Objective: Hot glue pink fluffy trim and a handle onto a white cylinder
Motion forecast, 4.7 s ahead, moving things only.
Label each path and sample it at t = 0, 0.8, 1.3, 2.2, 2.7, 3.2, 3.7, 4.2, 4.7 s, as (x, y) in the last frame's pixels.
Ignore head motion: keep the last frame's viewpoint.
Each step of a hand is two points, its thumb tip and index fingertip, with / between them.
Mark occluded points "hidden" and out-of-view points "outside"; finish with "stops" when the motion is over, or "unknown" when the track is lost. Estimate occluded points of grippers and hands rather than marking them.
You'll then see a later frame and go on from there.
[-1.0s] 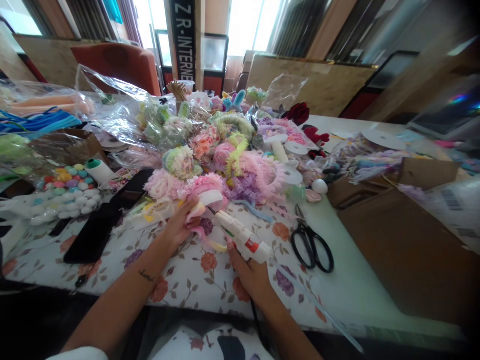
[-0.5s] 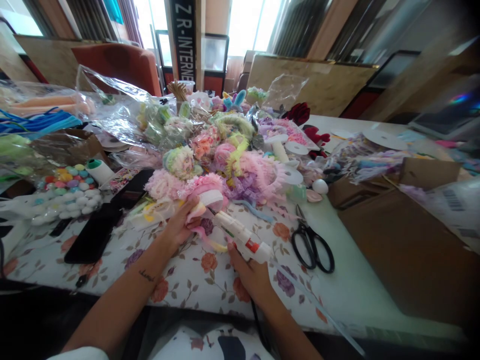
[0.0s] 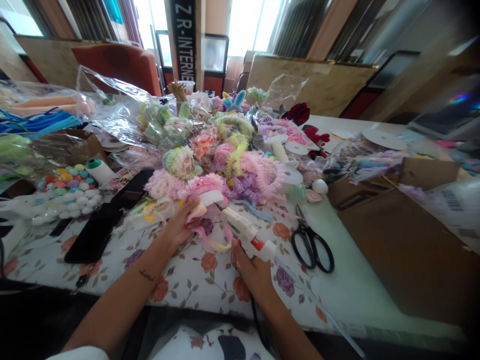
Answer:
white cylinder with pink fluffy trim and handle: (207, 197) (206, 197) (206, 196) (205, 197) (205, 196) (201, 190) (197, 188) (203, 194) (205, 199)
white hot glue gun: (246, 236) (249, 234) (249, 233) (364, 246) (368, 240) stops
left hand: (200, 197)/(192, 209) (200, 197)/(192, 209) (199, 196)/(191, 209) (195, 195)/(187, 209) (197, 196)/(191, 208) (197, 199)/(192, 195) (201, 198)/(194, 186) (205, 202)/(200, 185) (207, 205)/(205, 190)

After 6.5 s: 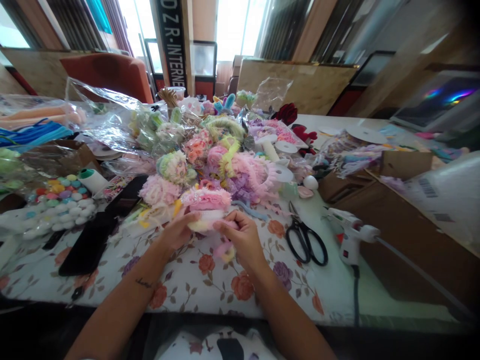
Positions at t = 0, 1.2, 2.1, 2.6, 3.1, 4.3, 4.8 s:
left hand: (202, 212)/(210, 205) (200, 206)/(209, 205) (211, 220)/(214, 203) (209, 218)/(211, 199) (208, 215)/(202, 194) (207, 213)/(206, 196) unknown
right hand: (215, 221)/(227, 228) (214, 217)/(225, 213) (212, 220)/(219, 207) (211, 221)/(220, 206) (212, 217)/(221, 206) (212, 218)/(218, 215) (213, 218)/(218, 216)

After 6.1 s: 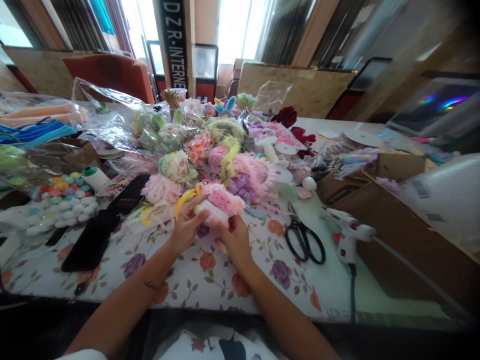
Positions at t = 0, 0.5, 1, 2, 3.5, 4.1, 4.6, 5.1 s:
right hand: (212, 218)/(220, 219) (214, 219)/(220, 220) (213, 218)/(219, 219) (214, 217)/(219, 215) (214, 217)/(217, 217) (213, 217)/(216, 219) (219, 211)/(216, 209) (220, 211)/(217, 214)

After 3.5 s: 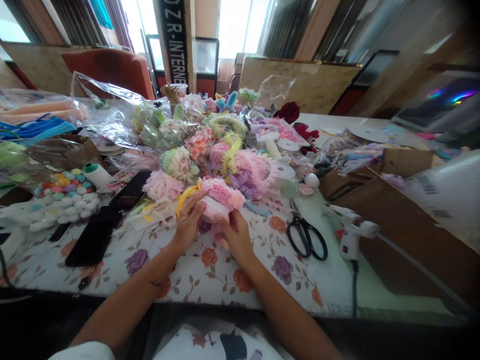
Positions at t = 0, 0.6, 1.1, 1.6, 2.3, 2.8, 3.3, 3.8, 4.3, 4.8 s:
white cylinder with pink fluffy trim and handle: (218, 201) (218, 201) (218, 199) (218, 204) (212, 201) (205, 196) (204, 193) (212, 197) (194, 187) (198, 185)
left hand: (202, 200)/(205, 191) (205, 203)/(206, 191) (215, 209)/(206, 188) (212, 207)/(207, 193) (218, 210)/(216, 194) (211, 204)/(206, 191) (204, 198)/(200, 198) (205, 198)/(206, 195) (191, 191)/(188, 192) (193, 198)/(191, 192)
right hand: (216, 213)/(220, 213) (215, 214)/(218, 215) (221, 208)/(219, 205) (223, 207)/(219, 210) (220, 209)/(227, 199) (214, 215)/(221, 224) (201, 231)/(193, 230) (221, 214)/(222, 202) (207, 230)/(201, 232) (319, 239)/(321, 238)

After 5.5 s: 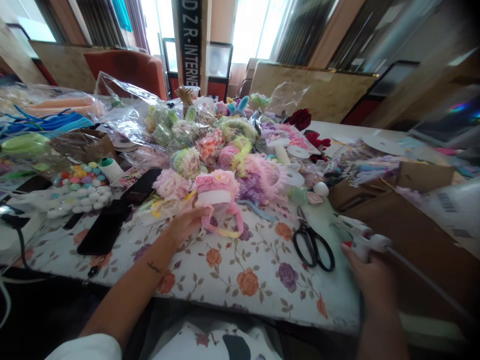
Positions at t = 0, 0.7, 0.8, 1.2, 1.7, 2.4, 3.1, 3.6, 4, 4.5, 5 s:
white hot glue gun: (363, 239) (252, 231) (247, 235) (249, 237) (249, 237) (251, 237) (251, 237) (252, 237) (249, 237) (256, 236) (255, 236)
left hand: (211, 211)/(204, 208) (210, 209)/(206, 206) (211, 209)/(207, 206) (214, 211)/(211, 198) (215, 212)/(212, 192) (214, 211)/(208, 204) stops
right hand: (343, 251)/(361, 257) (234, 243)/(230, 249) (231, 244)/(228, 251) (234, 245)/(230, 257) (233, 245)/(231, 260) (235, 244)/(234, 262) (235, 244)/(234, 264) (235, 244)/(235, 265) (232, 246)/(233, 264) (237, 244)/(236, 267) (237, 243)/(236, 266)

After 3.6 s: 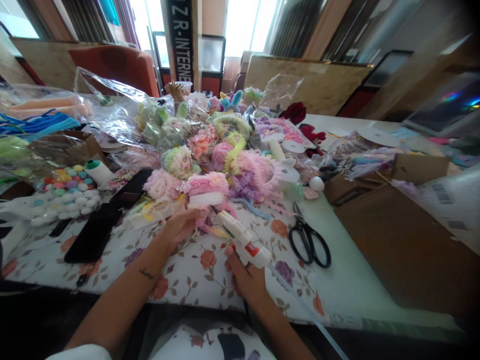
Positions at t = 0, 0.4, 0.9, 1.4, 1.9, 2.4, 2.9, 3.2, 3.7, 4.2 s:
white cylinder with pink fluffy trim and handle: (205, 194) (206, 194) (205, 194) (205, 194) (205, 194) (204, 192) (199, 193) (186, 182) (187, 182) (192, 185)
white hot glue gun: (243, 240) (240, 240) (247, 238) (247, 238) (248, 238) (268, 241) (335, 236) (362, 234) (361, 239) (361, 239)
left hand: (207, 212)/(201, 203) (208, 212)/(202, 207) (207, 212)/(201, 206) (206, 211)/(200, 207) (206, 212)/(198, 207) (202, 210)/(196, 206) (182, 201)/(185, 194) (177, 192)/(174, 190) (182, 191)/(177, 189) (188, 195)/(184, 193)
right hand: (228, 245)/(229, 266) (226, 247)/(228, 265) (231, 244)/(231, 268) (231, 244)/(231, 267) (231, 244)/(231, 266) (249, 246)/(248, 252) unknown

